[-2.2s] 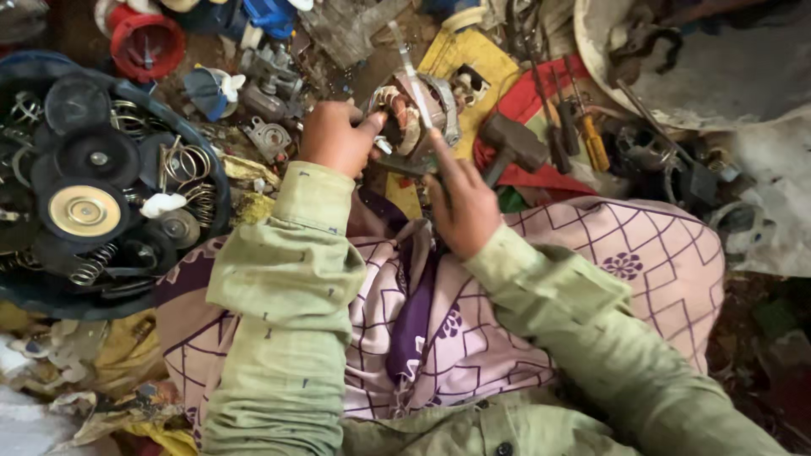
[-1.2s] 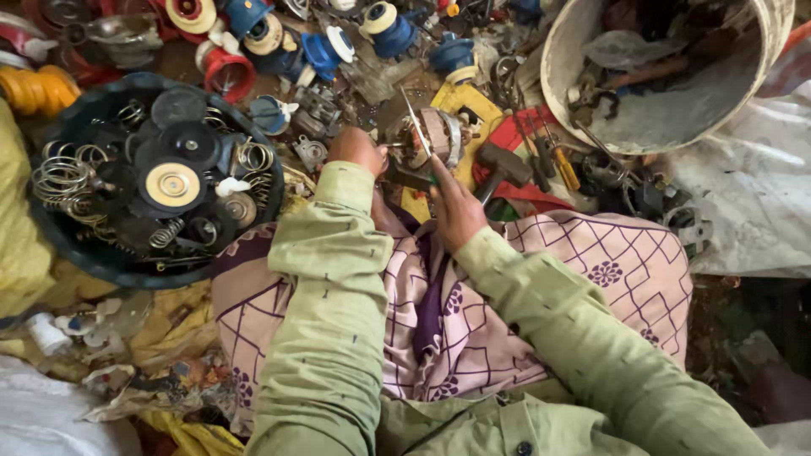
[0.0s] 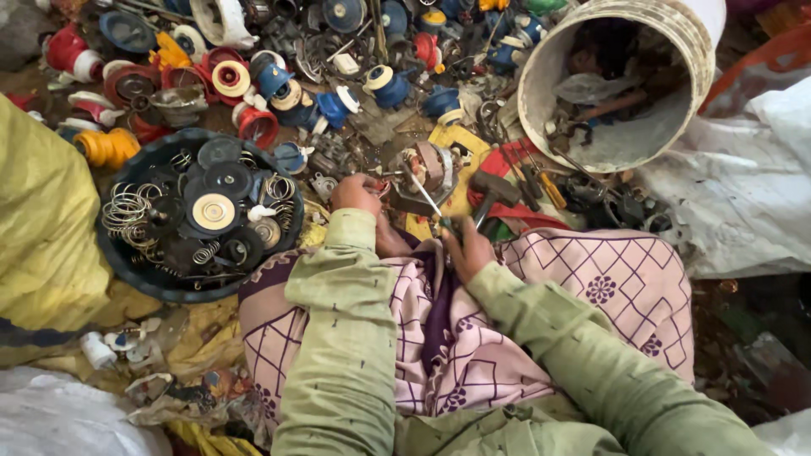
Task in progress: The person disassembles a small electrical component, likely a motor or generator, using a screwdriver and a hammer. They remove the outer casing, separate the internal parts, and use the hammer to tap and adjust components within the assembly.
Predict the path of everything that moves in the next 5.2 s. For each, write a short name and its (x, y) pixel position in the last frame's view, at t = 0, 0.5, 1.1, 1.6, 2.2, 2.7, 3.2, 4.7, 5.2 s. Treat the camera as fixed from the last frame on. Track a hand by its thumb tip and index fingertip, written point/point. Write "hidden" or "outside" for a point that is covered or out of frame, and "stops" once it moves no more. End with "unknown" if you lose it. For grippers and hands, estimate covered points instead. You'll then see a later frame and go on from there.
small electric motor: (422, 170) (421, 166) (432, 164) (441, 144) (444, 143) (435, 135) (441, 136) (456, 143) (454, 148)
green-handled screwdriver: (438, 213) (438, 198) (513, 176) (509, 134) (506, 134) (506, 135) (506, 135) (484, 149) (484, 149)
left hand: (377, 187)/(379, 179) (380, 180)/(380, 175) (379, 172)/(376, 169) (409, 121)/(387, 109) (447, 169)/(428, 130) (414, 123)/(420, 134) (418, 120)/(423, 132) (456, 178)/(446, 117) (458, 176)/(438, 126)
right hand: (442, 229)/(451, 215) (430, 201)/(430, 208) (524, 182)/(517, 183) (520, 141)/(509, 153) (516, 133)/(508, 148) (517, 134)/(508, 151) (518, 134)/(510, 151) (494, 152)/(492, 166) (494, 154)/(493, 168)

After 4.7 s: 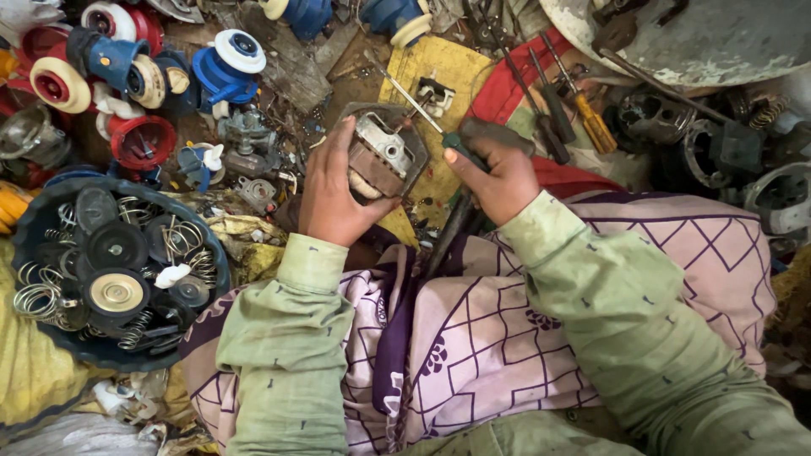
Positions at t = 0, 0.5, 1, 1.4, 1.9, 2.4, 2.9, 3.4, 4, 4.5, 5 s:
small electric motor: (378, 157) (378, 164) (360, 157) (360, 156) (359, 157) (358, 157) (357, 158) (346, 164) (283, 168) (294, 189) (291, 196)
green-handled screwdriver: (442, 132) (442, 130) (450, 121) (433, 147) (434, 147) (434, 149) (501, 96) stops
metal hammer: (471, 184) (471, 184) (471, 184) (471, 184) (471, 184) (471, 184) (471, 184) (485, 158) (486, 156) (484, 159) (379, 179)
left hand: (395, 202)/(347, 117) (396, 202)/(344, 127) (382, 190)/(328, 120) (380, 191)/(313, 116) (380, 192)/(312, 115) (381, 193)/(311, 115) (379, 195)/(309, 117) (370, 196)/(310, 128) (308, 203)/(255, 140) (305, 221)/(267, 158) (292, 216)/(264, 168)
right hand: (447, 155)/(454, 168) (449, 157)/(457, 169) (457, 149)/(457, 134) (443, 172)/(451, 154) (445, 175)/(453, 155) (441, 174)/(452, 156) (495, 134)/(543, 74) (469, 176)/(460, 181) (458, 176)/(455, 183) (467, 175)/(465, 179) (410, 257)/(408, 203)

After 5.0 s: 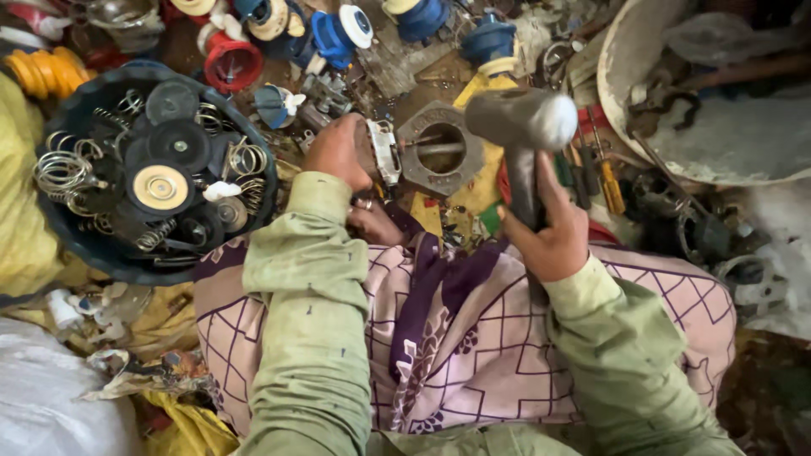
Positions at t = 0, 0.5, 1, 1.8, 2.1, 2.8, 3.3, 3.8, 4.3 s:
small electric motor: (376, 152) (369, 153) (368, 153) (360, 152) stops
metal hammer: (520, 137) (431, 155) (401, 142) (391, 159) (400, 132) (390, 150) (394, 168) (456, 84) (382, 105)
left hand: (366, 171)/(361, 121) (359, 172)/(353, 127) (359, 170)/(353, 124) (353, 170)/(349, 123) (350, 158)/(347, 118) (359, 176)/(337, 115) (356, 164)/(333, 109) (358, 170)/(327, 115) (361, 173)/(337, 114)
right hand: (507, 215)/(546, 159) (453, 215)/(464, 153) (430, 212)/(432, 149) (425, 214)/(428, 150) (458, 203)/(469, 133) (456, 215)/(453, 143) (434, 210)/(429, 154) (464, 182)/(501, 125) (427, 188)/(430, 108)

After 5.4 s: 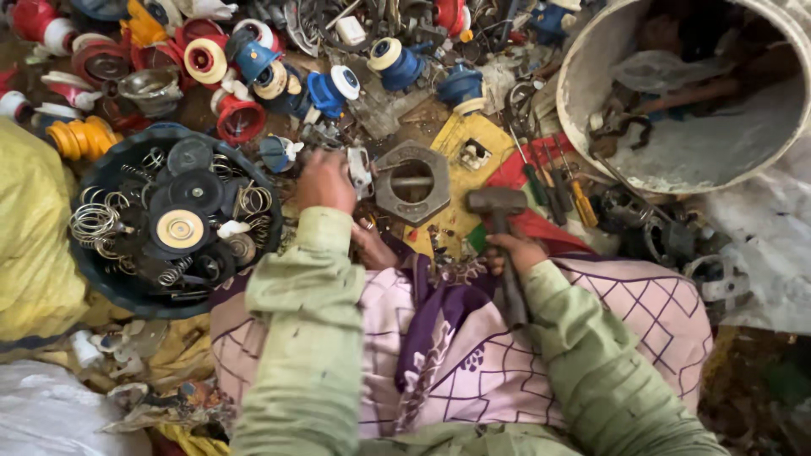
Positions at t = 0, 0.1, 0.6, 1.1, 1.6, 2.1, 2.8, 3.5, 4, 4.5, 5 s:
small electric motor: (351, 174) (354, 175) (354, 166) (351, 174) (348, 177) (348, 179) (344, 181) (345, 182) (344, 187) (346, 194) (345, 196)
metal hammer: (498, 218) (496, 214) (495, 207) (481, 206) (475, 202) (381, 137) (414, 103) (414, 191) (419, 136) (375, 171) (371, 193)
left hand: (342, 170)/(335, 149) (352, 204)/(341, 156) (345, 183)/(346, 142) (353, 199)/(340, 151) (351, 214)/(334, 155) (349, 215)/(334, 153) (346, 219)/(329, 153) (344, 203)/(331, 148) (331, 191)/(325, 160) (341, 188)/(333, 171) (346, 204)/(336, 177)
right hand: (488, 236)/(489, 229) (486, 238)/(491, 230) (486, 233)/(487, 230) (483, 229)/(482, 225) (478, 244)/(484, 222) (405, 208)/(409, 172) (410, 195)/(444, 132) (432, 252)/(447, 199) (420, 216)/(452, 156) (407, 226)/(411, 168) (407, 237)/(410, 185)

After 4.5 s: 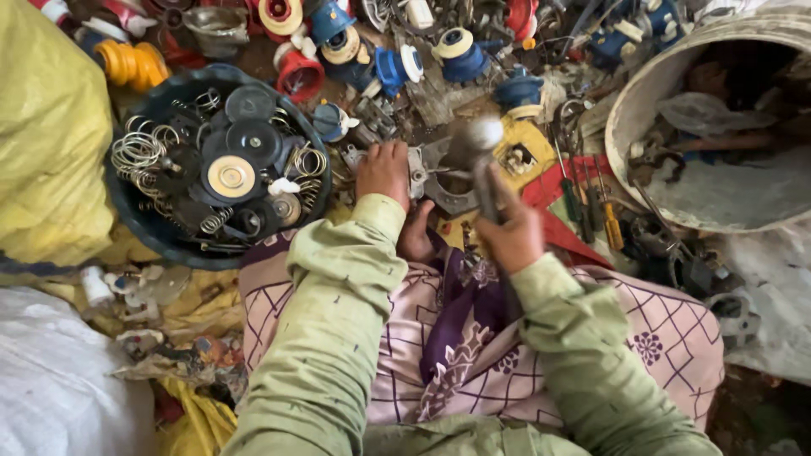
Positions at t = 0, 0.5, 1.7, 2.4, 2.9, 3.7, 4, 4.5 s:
small electric motor: (408, 172) (408, 174) (513, 159) (529, 189) (521, 194) (483, 161) (483, 161) (501, 144)
metal hammer: (478, 149) (461, 174) (658, 147) (655, 126) stops
left hand: (403, 166)/(401, 146) (406, 182)/(405, 152) (511, 183)/(512, 126) (547, 214)/(545, 115) (533, 220)/(532, 126) (471, 205)/(476, 110) (465, 199)/(489, 114) (499, 172)/(492, 114)
right hand: (478, 213)/(496, 155) (467, 225)/(481, 174) (526, 219)/(540, 175) (523, 229)/(518, 181) (523, 225)/(515, 190) (579, 173)/(566, 165) (580, 173)/(566, 166) (588, 170)/(571, 167)

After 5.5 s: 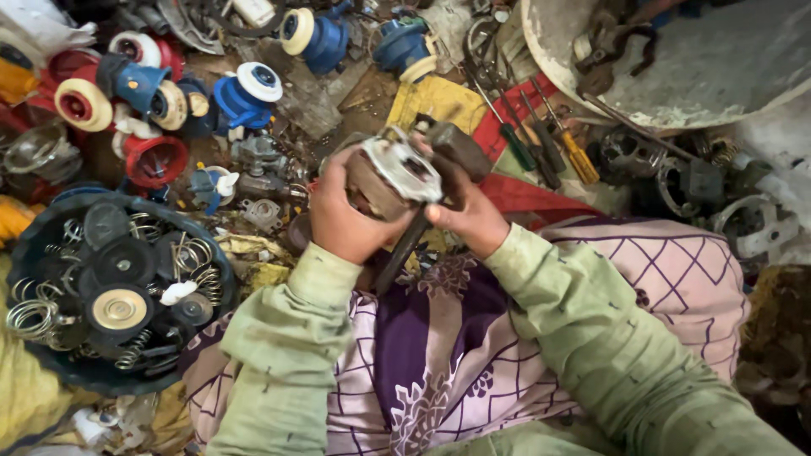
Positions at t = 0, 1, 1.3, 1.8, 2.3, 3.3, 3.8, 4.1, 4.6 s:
small electric motor: (392, 177) (411, 193) (409, 189) (397, 194) (386, 187) (401, 206) (377, 200) (391, 231) (418, 261)
left hand: (412, 208)/(361, 149) (401, 245)/(383, 172) (413, 236)/(382, 164) (381, 199)/(377, 190) (404, 220)/(349, 167) (385, 212)/(385, 189) (375, 214)/(354, 182) (403, 254)/(373, 190) (399, 290)/(404, 213)
right hand: (431, 211)/(431, 153) (448, 221)/(447, 154) (456, 195)/(452, 150) (462, 167)/(427, 161) (472, 150)/(439, 165) (505, 138)/(429, 148) (450, 207)/(465, 130) (419, 223)/(410, 196) (453, 216)/(465, 237)

